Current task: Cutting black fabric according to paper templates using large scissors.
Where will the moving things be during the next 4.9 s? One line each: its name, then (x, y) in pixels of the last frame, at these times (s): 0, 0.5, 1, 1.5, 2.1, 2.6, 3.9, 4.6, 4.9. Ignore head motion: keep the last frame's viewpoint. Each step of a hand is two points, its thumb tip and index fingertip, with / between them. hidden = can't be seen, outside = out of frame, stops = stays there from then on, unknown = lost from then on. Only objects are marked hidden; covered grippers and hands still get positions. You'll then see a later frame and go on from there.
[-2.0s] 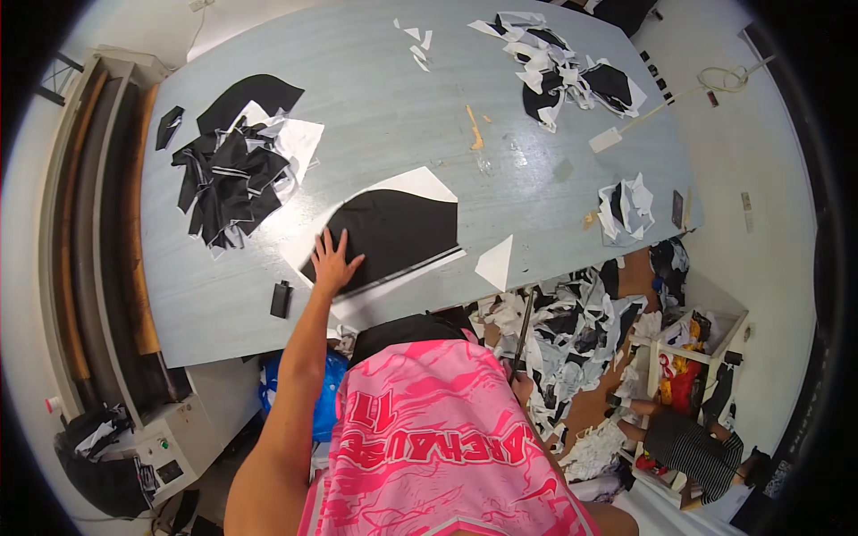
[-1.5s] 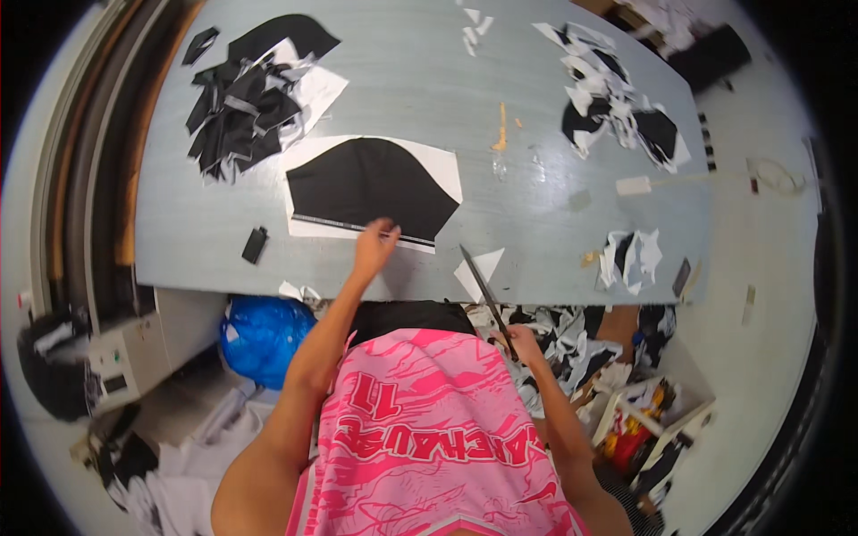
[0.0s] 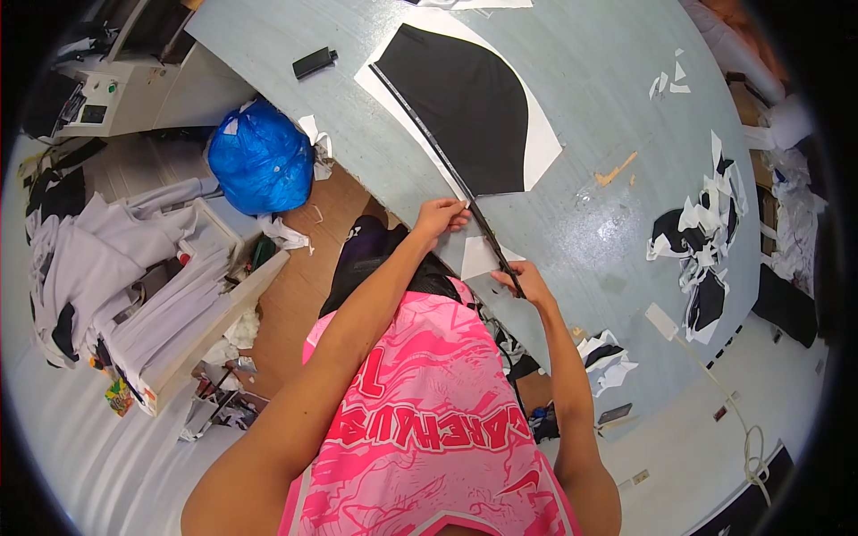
large black scissors: (495, 245) (498, 249) (488, 235) (479, 219) (468, 204) (457, 186) (431, 139) (491, 232) (520, 267)
left hand: (465, 202)/(467, 206) (464, 202)/(466, 207) (463, 205)/(465, 209) (463, 207)/(466, 211) (465, 211)/(468, 215) (464, 217)/(470, 218) (472, 223)/(472, 229) (293, 238)/(291, 230) (412, 199)/(417, 167)
right hand: (492, 274)/(507, 285) (495, 275)/(511, 285) (482, 257)/(503, 271) (473, 239)/(491, 251) (463, 223)/(476, 236) (453, 208)/(469, 222) (422, 157)/(448, 171) (482, 268)/(499, 288) (511, 301)/(513, 315)

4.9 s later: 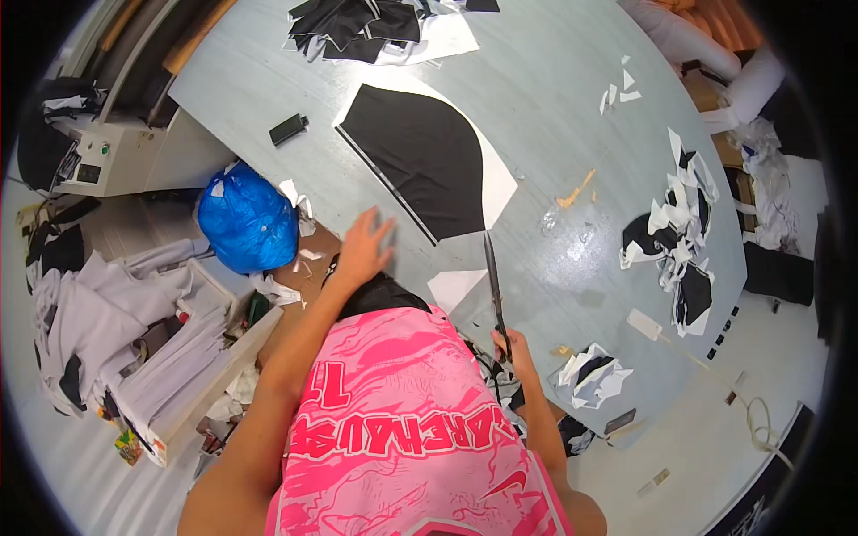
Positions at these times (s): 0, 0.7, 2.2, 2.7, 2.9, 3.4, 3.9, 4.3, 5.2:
large black scissors: (496, 297) (496, 278) (483, 239) (490, 226) (492, 213) (502, 193) (509, 178) (511, 165) (500, 134)
left hand: (387, 250)/(388, 220) (421, 264)/(438, 229) (443, 249)/(453, 227) (467, 244)/(482, 224) (467, 243)/(483, 224) (471, 243)/(486, 227) (471, 241)/(488, 229) (468, 239)/(485, 231) (478, 226)/(486, 212)
right hand: (492, 330)/(496, 343) (488, 307)/(497, 322) (469, 258)/(477, 280) (480, 248)/(487, 270) (484, 239)/(493, 259) (506, 225)/(519, 240) (514, 206)/(532, 219) (519, 192)/(538, 202) (518, 160)/(543, 164)

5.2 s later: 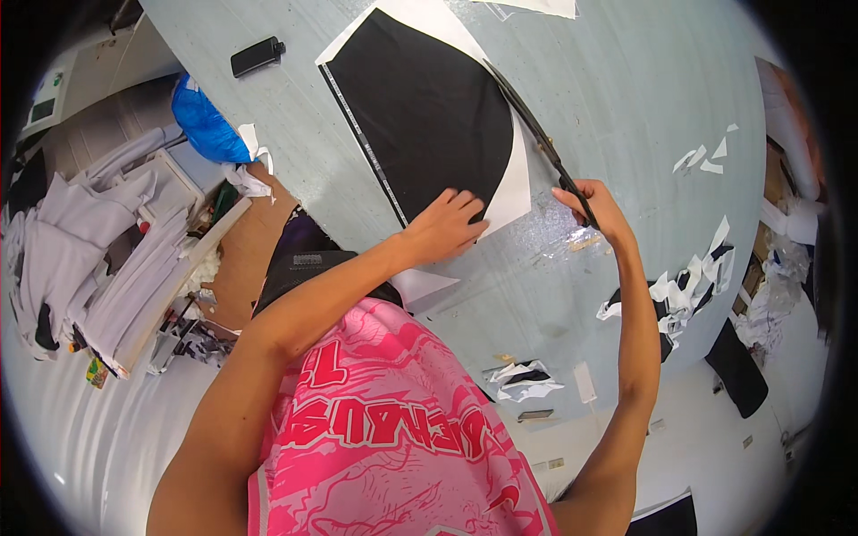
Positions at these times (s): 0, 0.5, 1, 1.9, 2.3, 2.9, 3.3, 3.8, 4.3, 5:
large black scissors: (547, 146) (548, 122) (538, 98) (495, 78) (477, 72) (456, 63) (541, 115) (455, 308) (401, 305) (319, 252)
black sleeve fabric piece with striped hem: (424, 113) (418, 118) (417, 114) (417, 115) (421, 115) (426, 119) (429, 116) (415, 131) (444, 183) (436, 175)
long white fabric offcut: hidden hidden hidden hidden hidden hidden (427, 12) (510, 258) (477, 295) (477, 295)
left hand: (469, 241)/(485, 229) (498, 197)/(521, 170) (499, 196)/(522, 170) (499, 195)/(523, 169) (500, 196)/(522, 168) (505, 198)/(525, 172) (488, 183)/(499, 151) (420, 218)/(454, 174) (401, 203)/(413, 185) (334, 196)/(336, 198)
right hand: (552, 194)/(578, 210) (563, 171)/(589, 181) (560, 144)/(591, 150) (519, 120)/(555, 132) (488, 107)/(524, 123) (468, 102)/(500, 124) (503, 160)/(518, 159) (448, 314)/(470, 310) (380, 332)/(379, 338) (292, 280)/(298, 295)

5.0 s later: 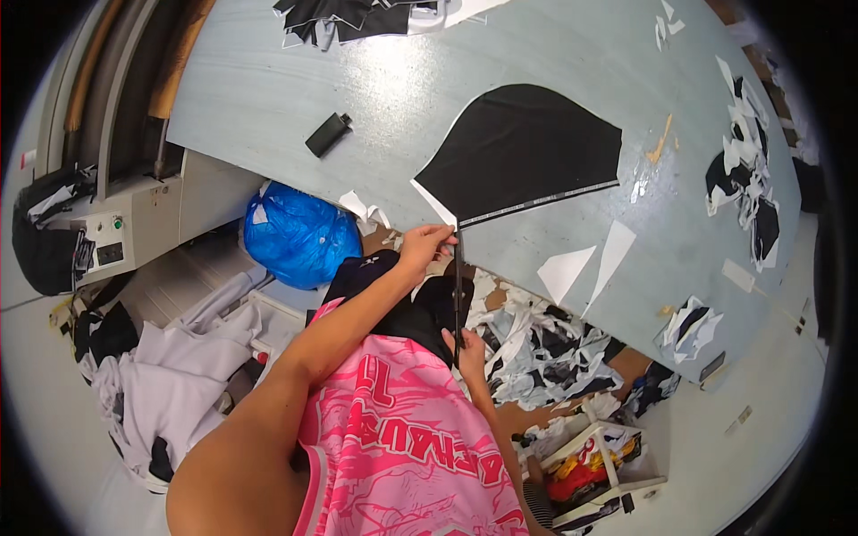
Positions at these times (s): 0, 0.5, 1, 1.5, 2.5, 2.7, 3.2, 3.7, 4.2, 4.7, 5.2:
large black scissors: (459, 295) (470, 299) (480, 295) (500, 276) (486, 247) (483, 241) (532, 272) (550, 375) (541, 346) (560, 366) (578, 366)
black sleeve fabric piece with striped hem: (526, 153) (523, 152) (513, 150) (508, 151) (507, 152) (505, 152) (521, 149) (521, 149) (513, 113) (388, 3) (388, 3)
long white fabric offcut: (613, 255) (613, 255) (613, 255) (613, 255) (613, 255) (613, 255) (613, 255) (592, 268) hidden hidden hidden
left hand: (451, 228)/(453, 232) (451, 228)/(453, 233) (453, 229)/(457, 233) (456, 230)/(460, 235) (456, 231)/(460, 236) (456, 231)/(460, 236) (489, 291)/(482, 281) (541, 316)/(574, 296) (445, 83)/(439, 79) (679, 202)/(694, 193) (640, 229)/(663, 221)
right hand: (443, 331)/(454, 346) (460, 337)/(465, 351) (473, 334)/(481, 349) (504, 315)/(520, 326) (494, 284)/(514, 295) (490, 279)/(512, 289) (523, 322)/(540, 336) (517, 398)/(507, 414) (514, 366)/(505, 382) (525, 378)/(517, 391) (557, 376)/(546, 390)

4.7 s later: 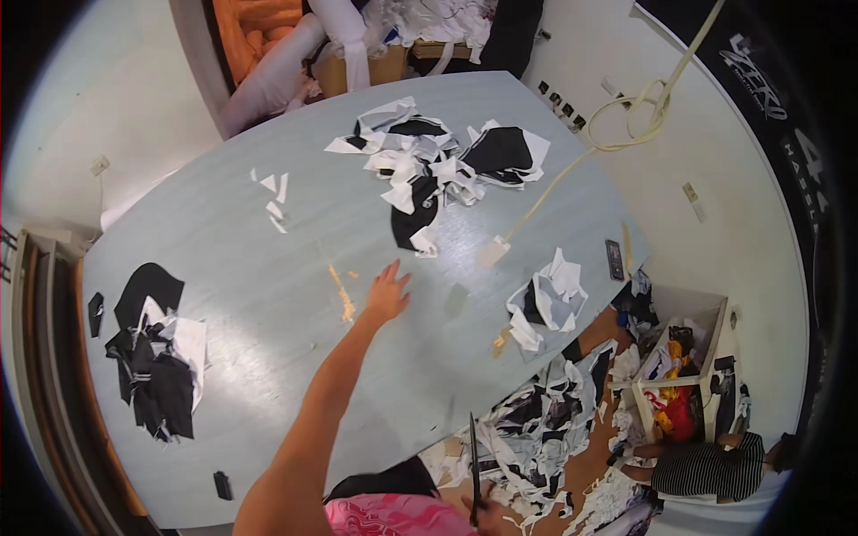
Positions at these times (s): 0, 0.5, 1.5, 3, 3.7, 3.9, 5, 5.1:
large black scissors: (475, 469) (484, 456) (480, 434) (419, 423) (388, 383) (405, 414) (418, 444) (419, 446)
black sleeve fabric piece with white border: (413, 224) (413, 224) (352, 342) (310, 433) (258, 314) (259, 313) (291, 415) (292, 414)
left hand: (399, 294)/(400, 273) (403, 347)/(408, 320) (284, 393)/(285, 366) (318, 477)/(293, 457) (275, 384)/(248, 364) (285, 365)/(263, 343) (318, 478)/(290, 462) (314, 480)/(287, 463)
right hand: (456, 503)/(468, 511) (471, 481)/(482, 492) (472, 466)/(476, 479) (441, 458)/(454, 452) (397, 421)/(418, 422) (417, 448)/(434, 451) (432, 470)/(450, 472) (433, 471)/(451, 473)

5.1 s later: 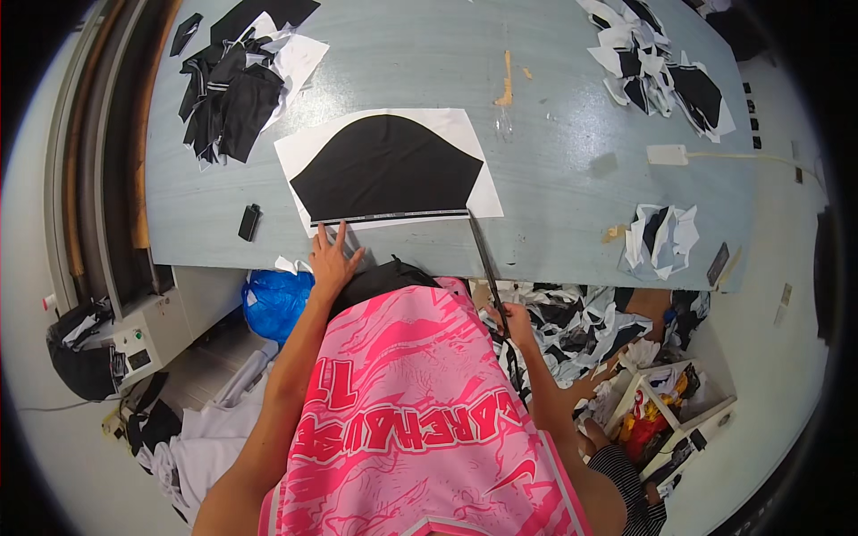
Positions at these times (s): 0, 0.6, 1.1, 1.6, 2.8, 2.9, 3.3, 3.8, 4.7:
large black scissors: (489, 275) (489, 271) (480, 267) (477, 246) (476, 249) (476, 248) (481, 242) (488, 231) (509, 286)
black sleeve fabric piece with white border: (387, 167) (393, 169) (393, 170) (401, 173) (410, 180) (410, 180) (411, 180) (411, 179) (400, 174)
left hand: (361, 251)/(344, 220) (350, 253)/(334, 221) (341, 251)/(327, 217) (336, 257)/(334, 227) (335, 264)/(344, 240) (336, 264)/(345, 239) unknown
right hand: (485, 308)/(498, 321) (484, 304)/(496, 318) (473, 297)/(479, 311) (463, 275)/(466, 291) (456, 269)/(456, 289) (455, 270)/(455, 288) (460, 261)/(460, 280) (469, 252)/(471, 272) (484, 297)/(477, 320)

